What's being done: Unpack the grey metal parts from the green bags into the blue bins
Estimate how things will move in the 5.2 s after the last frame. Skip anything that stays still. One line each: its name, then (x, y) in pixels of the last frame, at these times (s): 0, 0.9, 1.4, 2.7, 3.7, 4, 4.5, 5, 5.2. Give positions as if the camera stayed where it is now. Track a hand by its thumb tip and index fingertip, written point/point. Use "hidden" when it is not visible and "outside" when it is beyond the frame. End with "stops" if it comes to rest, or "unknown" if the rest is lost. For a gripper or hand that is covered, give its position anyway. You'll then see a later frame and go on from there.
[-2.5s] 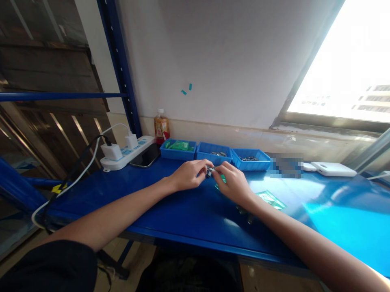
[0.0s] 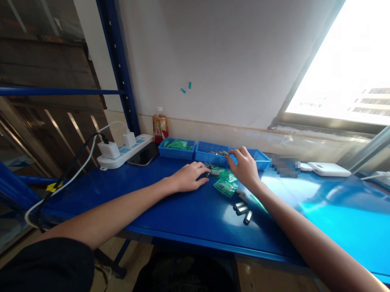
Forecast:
small grey metal part: hidden (208, 171) (209, 170) (211, 168) (211, 168) (223, 154) hidden hidden hidden
left hand: (208, 179)/(212, 172) (206, 173)/(203, 173) (208, 171)/(208, 174) (209, 169)/(210, 170) (208, 168)/(209, 171) (210, 180)/(212, 166) (202, 174)/(207, 172) (199, 171)/(196, 171) (200, 170)/(198, 170)
right hand: (227, 156)/(227, 154) (215, 173)/(213, 175) (211, 174)/(209, 172) (212, 172)/(210, 167) (214, 169)/(211, 167) (224, 157)/(224, 156) (221, 160)/(222, 153) (217, 158)/(217, 155) (217, 157)/(218, 155)

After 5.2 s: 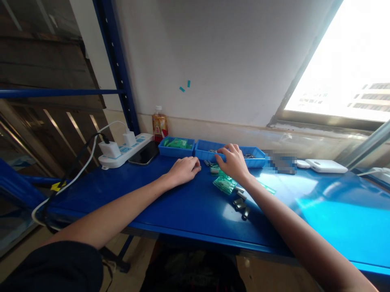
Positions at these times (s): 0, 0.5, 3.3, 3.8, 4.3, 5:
small grey metal part: hidden (206, 162) (211, 166) stops
left hand: (200, 169)/(198, 168) (201, 163)/(203, 161) (161, 260)/(172, 246) unknown
right hand: (216, 156)/(217, 154) (210, 168)/(210, 163) (214, 165)/(218, 175) (215, 165)/(218, 174) (215, 164)/(218, 174) (213, 166)/(216, 177)

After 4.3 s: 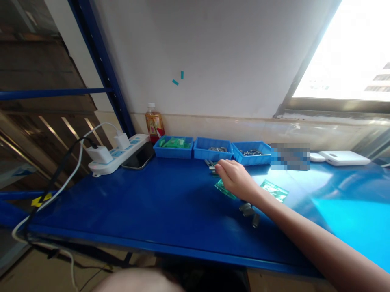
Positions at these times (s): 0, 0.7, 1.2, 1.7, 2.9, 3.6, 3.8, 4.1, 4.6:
left hand: (179, 270)/(188, 243) (213, 175)/(213, 170) (211, 169)/(212, 171) (212, 179)/(211, 177) (211, 171)/(212, 174) (210, 169)/(209, 172) (211, 173)/(211, 166) (209, 170)/(210, 171) (210, 174)/(212, 165)
right hand: (216, 165)/(221, 176) (215, 167)/(219, 179) (215, 169)/(215, 169) (220, 167)/(219, 163) (214, 173)/(214, 172) (214, 173)/(214, 171) (215, 170)/(217, 175) (212, 173)/(214, 173) (214, 171)/(218, 179)

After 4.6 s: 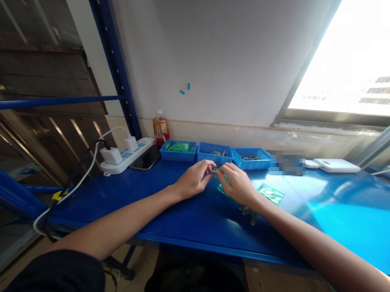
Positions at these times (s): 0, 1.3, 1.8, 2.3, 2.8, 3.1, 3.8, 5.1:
small grey metal part: (214, 171) (225, 147) hidden hidden hidden hidden hidden hidden
left hand: (212, 175)/(215, 167) (213, 174)/(216, 165) (207, 175)/(212, 170) (203, 174)/(202, 176) (212, 172)/(210, 171) (212, 176)/(214, 172) (212, 179)/(213, 171) (211, 172)/(209, 179)
right hand: (216, 172)/(220, 180) (226, 152)/(228, 140) unknown

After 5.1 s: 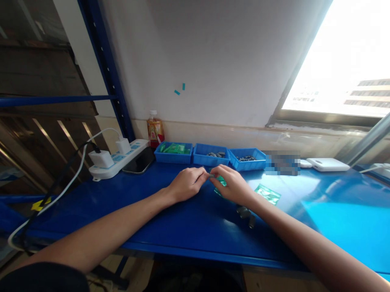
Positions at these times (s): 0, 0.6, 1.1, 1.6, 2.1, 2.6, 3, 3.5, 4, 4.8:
left hand: (208, 175)/(206, 181) (209, 175)/(208, 176) (210, 178)/(212, 173) (208, 173)/(207, 179) (209, 174)/(209, 177) (210, 178)/(210, 174) (209, 172)/(211, 174) (202, 179)/(204, 172) (201, 176)/(203, 177) (208, 173)/(210, 175)
right hand: (211, 179)/(211, 177) (210, 180)/(210, 176) (211, 176)/(213, 182) (212, 178)/(211, 177) (211, 178)/(211, 173) (212, 175)/(212, 177) (212, 172)/(211, 170) (213, 175)/(214, 170) (207, 187)/(205, 177) (210, 178)/(209, 173)

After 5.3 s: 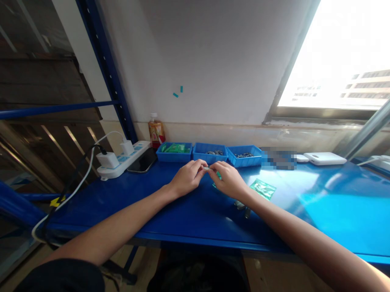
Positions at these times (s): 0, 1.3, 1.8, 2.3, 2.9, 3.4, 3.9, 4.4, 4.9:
left hand: (206, 170)/(207, 168) (211, 186)/(212, 177) (208, 187)/(213, 174) (210, 188)/(217, 183) (202, 166)/(206, 157) (201, 168)/(204, 154) (195, 159)/(200, 154) (198, 162)/(199, 154) (210, 167)/(212, 164)
right hand: (209, 171)/(210, 174) (223, 180)/(223, 172) (231, 189)/(232, 191) (227, 178)/(220, 176) (235, 154)/(230, 150) (230, 158)/(224, 155) (231, 155)/(227, 149) (231, 153)/(226, 150) (214, 170)/(207, 161)

